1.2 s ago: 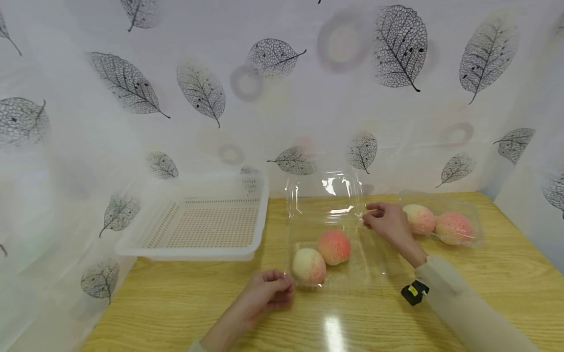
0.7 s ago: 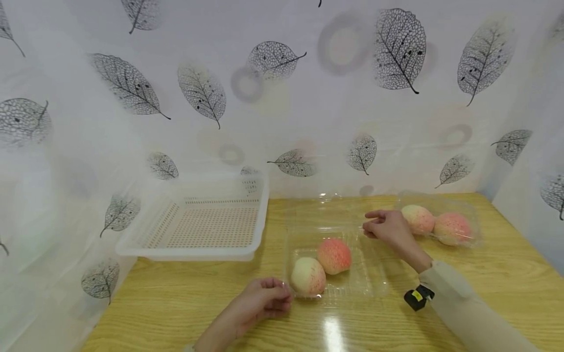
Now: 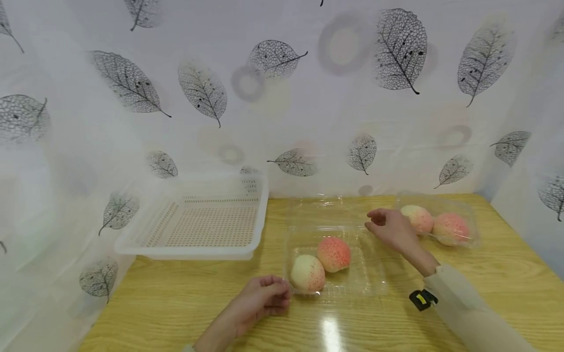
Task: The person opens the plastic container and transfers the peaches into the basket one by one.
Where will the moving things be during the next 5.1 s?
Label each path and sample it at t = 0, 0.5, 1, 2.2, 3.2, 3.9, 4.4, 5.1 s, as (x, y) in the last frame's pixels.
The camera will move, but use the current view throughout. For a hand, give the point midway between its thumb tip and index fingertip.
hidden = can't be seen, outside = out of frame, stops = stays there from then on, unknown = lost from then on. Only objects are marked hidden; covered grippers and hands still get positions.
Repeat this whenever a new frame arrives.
left hand: (288, 288) (262, 282) (202, 252) (200, 254) (198, 253) (195, 257) stops
right hand: (366, 221) (352, 239) (334, 261) stops

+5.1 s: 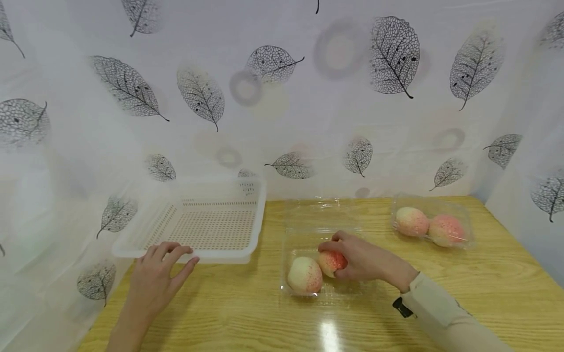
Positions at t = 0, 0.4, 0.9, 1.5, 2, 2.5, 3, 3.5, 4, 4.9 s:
red-blushed peach: (333, 261) (332, 260) (331, 255) (329, 248) (325, 242) (319, 236) (308, 229) (297, 227) (284, 224) (256, 219)
right hand: (329, 263) (327, 263) (327, 257) (324, 251) (321, 246) (315, 241) (304, 233) (293, 232) (281, 229) (250, 223)

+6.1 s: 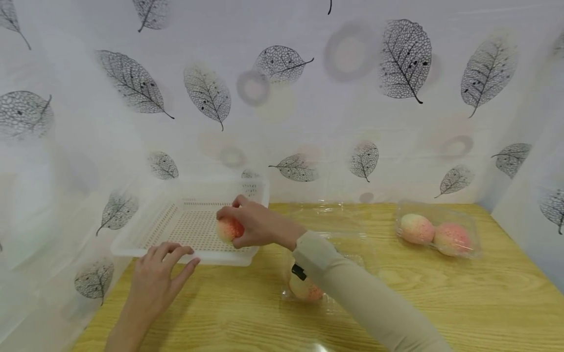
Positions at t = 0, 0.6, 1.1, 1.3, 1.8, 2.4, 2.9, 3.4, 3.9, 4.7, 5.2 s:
red-blushed peach: (231, 228) (230, 229) (225, 235) (224, 236) (227, 237) (233, 240) (233, 240) (234, 239) (235, 235) (241, 220) (241, 222)
right hand: (225, 232) (224, 233) (222, 243) (220, 243) (224, 244) (230, 245) (228, 246) (228, 243) (230, 237) (235, 214) (231, 212)

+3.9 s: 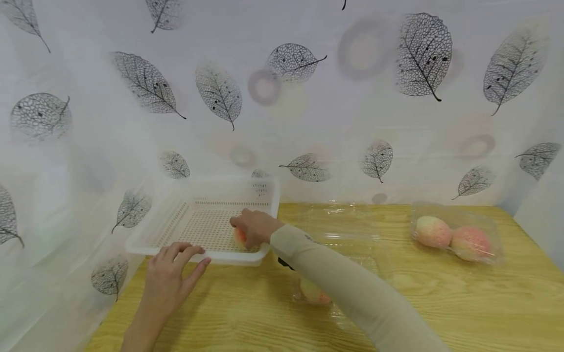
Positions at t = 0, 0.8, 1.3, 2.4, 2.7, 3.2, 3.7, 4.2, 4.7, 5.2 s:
red-blushed peach: (246, 235) (252, 220) stops
right hand: (240, 236) (246, 214) (242, 212) (282, 238) (284, 244) (291, 254) (300, 267) (311, 279) (311, 285) (313, 280)

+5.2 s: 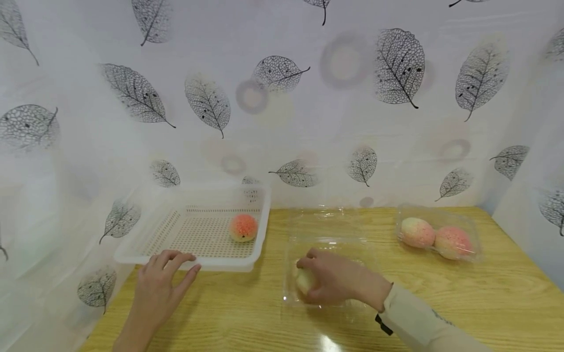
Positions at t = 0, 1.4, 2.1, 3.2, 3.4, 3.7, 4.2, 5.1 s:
pale yellow peach: (310, 281) (312, 277) (316, 273) (308, 248) (302, 246) (298, 243) (290, 230) (280, 224)
right hand: (302, 282) (303, 281) (307, 277) (302, 254) (297, 253) (292, 251) (285, 238) (273, 229)

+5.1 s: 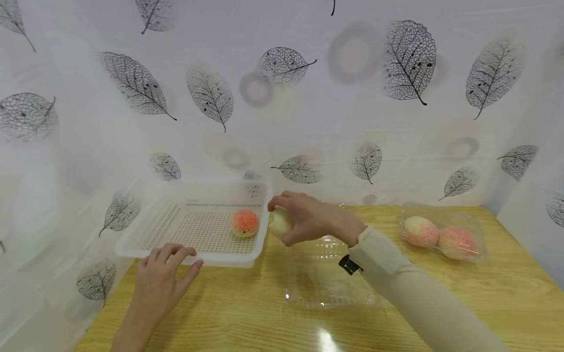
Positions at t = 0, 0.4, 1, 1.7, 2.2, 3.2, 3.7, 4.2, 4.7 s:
pale yellow peach: (283, 222) (275, 221) (263, 220) (244, 223) (236, 226) (235, 234) (236, 238) stops
right hand: (276, 227) (269, 226) (256, 224) (239, 228) (230, 232) (229, 241) (230, 243) stops

